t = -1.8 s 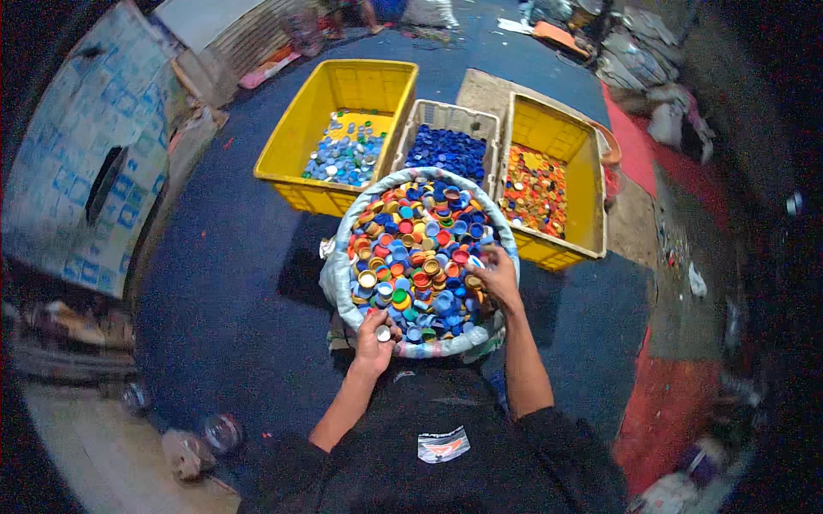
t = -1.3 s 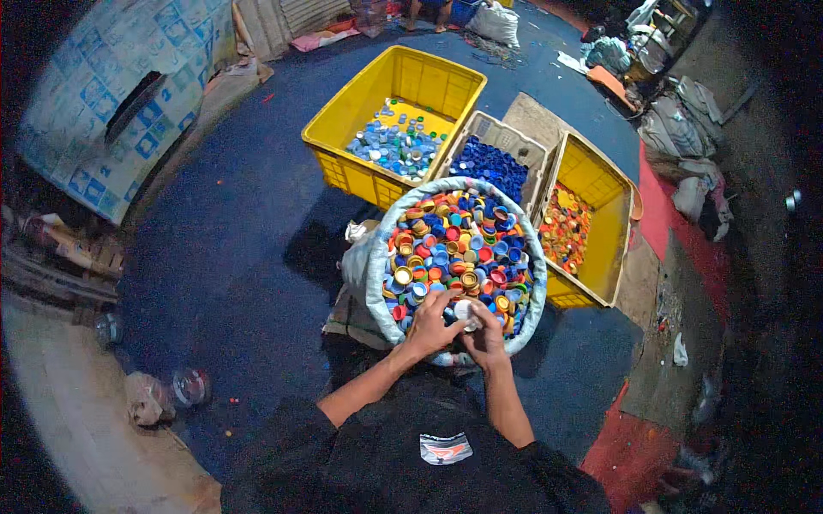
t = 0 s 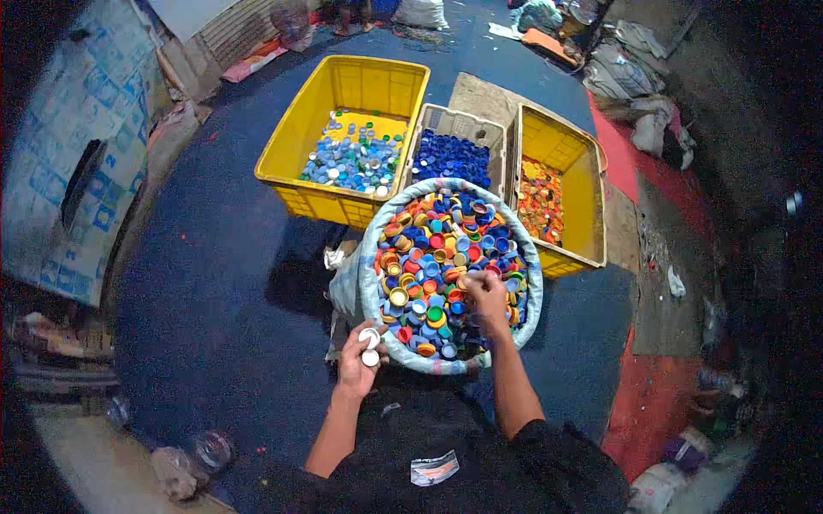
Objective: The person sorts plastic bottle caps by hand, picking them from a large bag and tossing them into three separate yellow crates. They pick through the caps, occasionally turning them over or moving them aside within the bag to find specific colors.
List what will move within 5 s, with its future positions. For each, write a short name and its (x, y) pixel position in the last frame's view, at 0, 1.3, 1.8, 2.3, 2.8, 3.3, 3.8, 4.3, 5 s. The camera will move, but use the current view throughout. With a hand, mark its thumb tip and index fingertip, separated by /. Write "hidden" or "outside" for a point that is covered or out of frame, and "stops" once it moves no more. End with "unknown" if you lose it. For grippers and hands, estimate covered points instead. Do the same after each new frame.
large woven bag of mixed bottle caps: (449, 275) (449, 275) (449, 275) (451, 278) (456, 285) (450, 292) (445, 295) stops
handful of white bottle caps: (369, 347) (365, 350) (356, 323) (346, 319) (337, 316) (327, 313) (338, 312) (348, 311) (313, 273)
handful of white bottle caps: (473, 279) (505, 284) (502, 320) hidden hidden hidden hidden hidden (428, 249)
left hand: (366, 339)/(372, 322) (357, 331)/(360, 325) (356, 295)/(357, 295) (376, 276)/(351, 286) (340, 314)/(333, 330) (351, 309)/(330, 317) (349, 291)/(343, 299) (368, 298)/(352, 304) (295, 269)/(306, 259)
right hand: (466, 279)/(467, 278) (518, 274)/(504, 266) (516, 309)/(513, 309) (527, 309)/(538, 323) (561, 323)/(558, 332) (544, 322)/(548, 325) (549, 304)/(553, 314) (564, 268)/(557, 278) (446, 258)/(422, 237)

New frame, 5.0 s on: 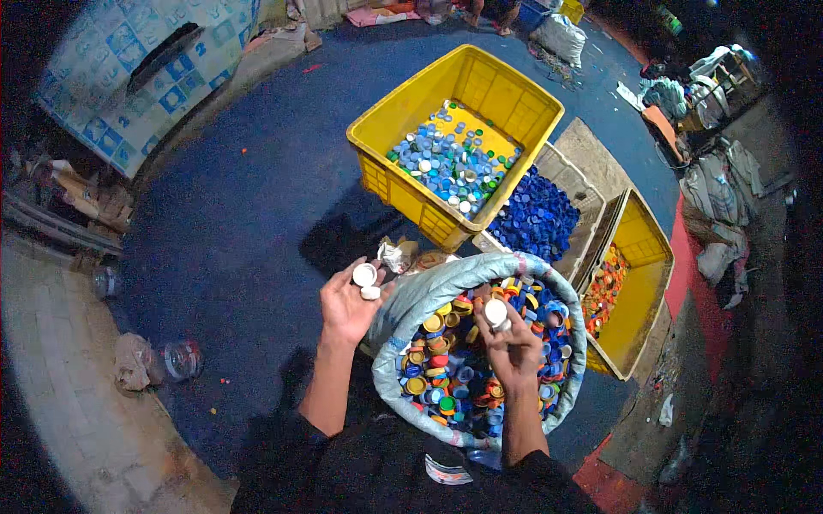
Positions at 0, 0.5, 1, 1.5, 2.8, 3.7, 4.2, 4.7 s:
handful of white bottle caps: (366, 281) (443, 177) hidden hidden hidden hidden hidden hidden
handful of white bottle caps: (496, 315) (487, 180) hidden hidden hidden hidden hidden hidden
left hand: (348, 268)/(365, 261) (424, 161)/(439, 172) (470, 273)/(456, 262) (463, 236)/(464, 251) (313, 438)/(312, 426) (331, 434)/(330, 420) (364, 362)/(362, 347) (375, 367)/(372, 355)
right hand: (510, 335)/(495, 298) (503, 208)/(502, 210) (577, 360)/(591, 354) (570, 387)/(559, 390) (567, 386)/(562, 389) (567, 388)/(570, 388) (509, 385)/(527, 374) (481, 373)/(501, 357)

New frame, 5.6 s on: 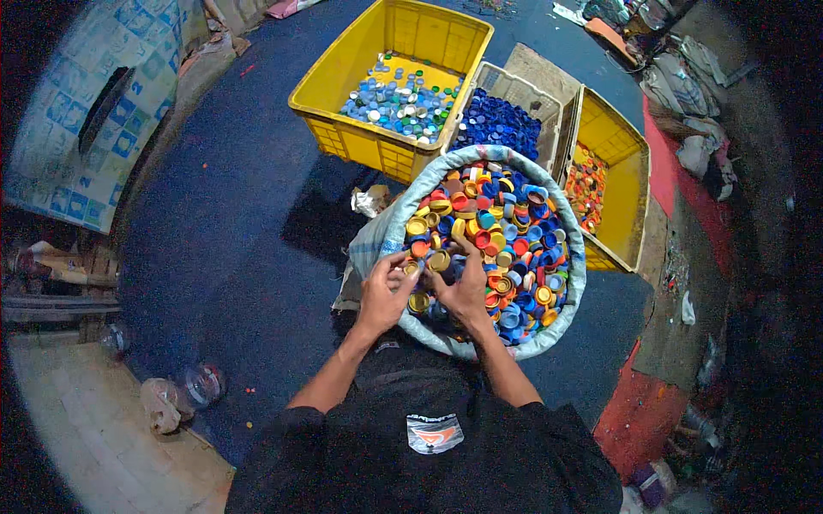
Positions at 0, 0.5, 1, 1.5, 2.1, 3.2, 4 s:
handful of yellow-gold bottle caps: (410, 269) (438, 282) (445, 255) (451, 230) (434, 240) (415, 282) (446, 276)
handful of yellow-gold bottle caps: (440, 261) (478, 281) (515, 313) (515, 312) (501, 301) hidden (516, 276)
left hand: (416, 274)/(409, 261) (445, 259)/(454, 263) (455, 250)/(453, 222) (456, 236)/(455, 215) (436, 247)/(434, 241) (411, 261)/(426, 265) (450, 260)/(460, 264)
right hand: (432, 270)/(455, 241) (472, 291)/(482, 268) (542, 294)/(527, 300) (537, 294)/(524, 297) (516, 278)/(505, 281) (455, 224)/(481, 201) (534, 266)/(517, 251)

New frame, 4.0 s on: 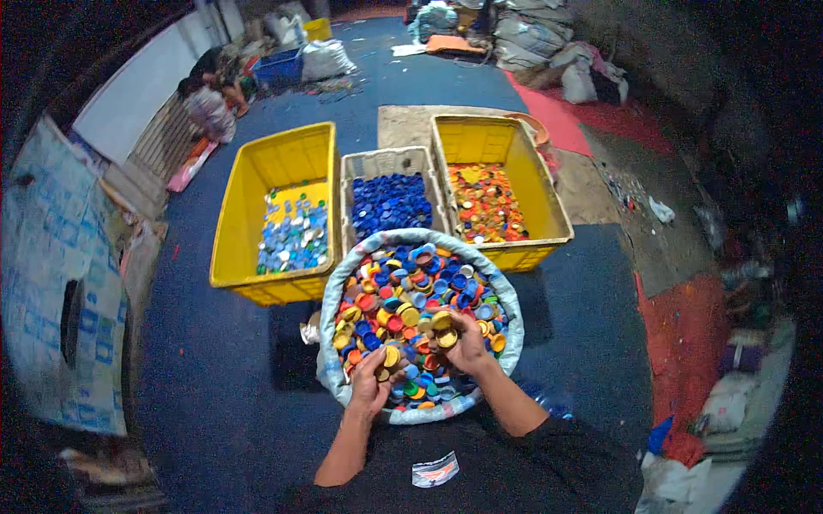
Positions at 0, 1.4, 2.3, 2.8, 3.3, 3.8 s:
handful of dark blue bottle caps: hidden hidden hidden (461, 305) (498, 336) (495, 355)
left hand: (382, 350)/(394, 347) (409, 229)/(421, 230) (384, 369)/(382, 363) (405, 361)/(401, 356) (431, 325)/(429, 311) (439, 325)/(439, 305)
right hand: (453, 313)/(433, 310) (519, 275)/(525, 263) (457, 316)/(466, 289) (452, 313)/(465, 289) (512, 325)/(502, 317) (502, 344)/(495, 336)

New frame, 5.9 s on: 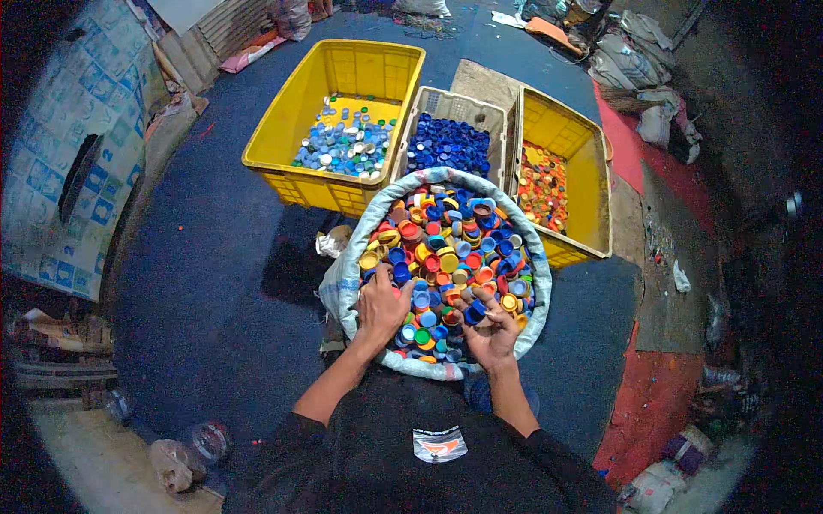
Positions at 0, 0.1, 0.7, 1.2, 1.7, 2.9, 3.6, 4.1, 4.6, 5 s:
handful of dark blue bottle caps: (475, 312) (474, 312) (472, 308) (471, 302) (489, 244) hidden hidden hidden hidden hidden
handful of dark blue bottle caps: (383, 291) (385, 289) (395, 282) (421, 281) (441, 224) hidden hidden hidden hidden hidden
small bunch of dark blue bottle caps: hidden hidden hidden hidden hidden hidden hidden (401, 246) (385, 295) (379, 287)
small bunch of dark blue bottle caps: hidden hidden hidden hidden hidden hidden hidden (485, 254) (481, 237) (478, 223)
left hand: (412, 283)/(389, 270) (412, 280)/(387, 267) (413, 284)/(390, 264) (419, 278)/(422, 272) (432, 209)/(444, 208) (427, 226)/(410, 203) (438, 219)/(422, 194) (403, 238)/(402, 227) (385, 282)/(383, 277) (399, 279)/(390, 274)
right hand: (493, 312)/(477, 289) (490, 314)/(475, 290) (476, 320)/(468, 290) (476, 294)/(465, 283) (500, 248)/(486, 229) (488, 283)/(484, 265) (481, 306)/(479, 284) (477, 261)/(482, 246) (462, 220)/(475, 196) (470, 223)/(488, 202)

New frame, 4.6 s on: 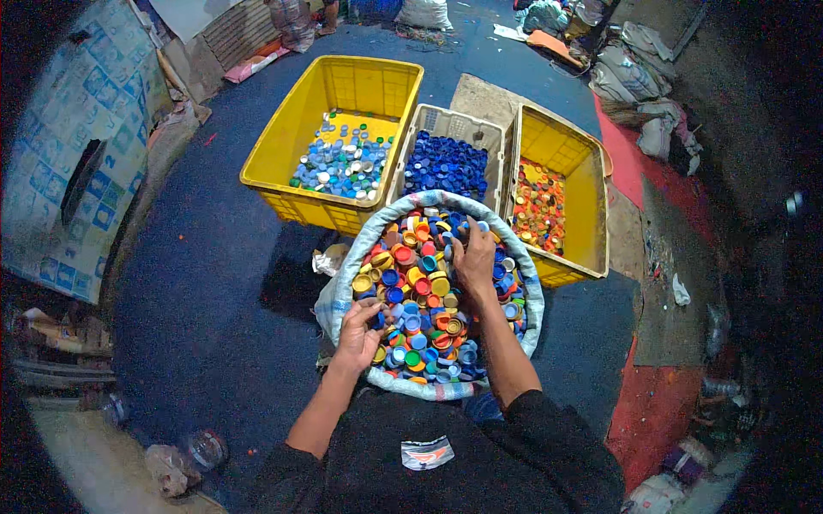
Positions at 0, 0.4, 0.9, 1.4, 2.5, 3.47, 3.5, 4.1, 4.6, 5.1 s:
small bunch of dark blue bottle caps: (377, 317) (371, 309) (377, 292) (382, 276) (361, 317) (413, 291) (416, 286) hidden hidden hidden
small bunch of dark blue bottle caps: (473, 260) (471, 246) (469, 319) (449, 340) hidden (453, 296) (456, 293) hidden hidden hidden
left hand: (376, 305)/(375, 300) (390, 302)/(382, 296) (393, 285)/(388, 257) (394, 284)/(387, 260) (350, 302)/(364, 300) (395, 274)/(413, 274) (398, 268)/(416, 268) (407, 146)/(417, 151) (390, 265)/(375, 238) (382, 272)/(379, 242)
right hand: (455, 242)/(468, 219) (462, 247)/(481, 225) (483, 311)/(471, 293) (468, 315)/(454, 304) (395, 302)/(409, 278) (465, 288)/(454, 279) (468, 284)/(456, 276) (508, 188)/(500, 185) (488, 281)/(489, 264) (467, 327)/(475, 310)

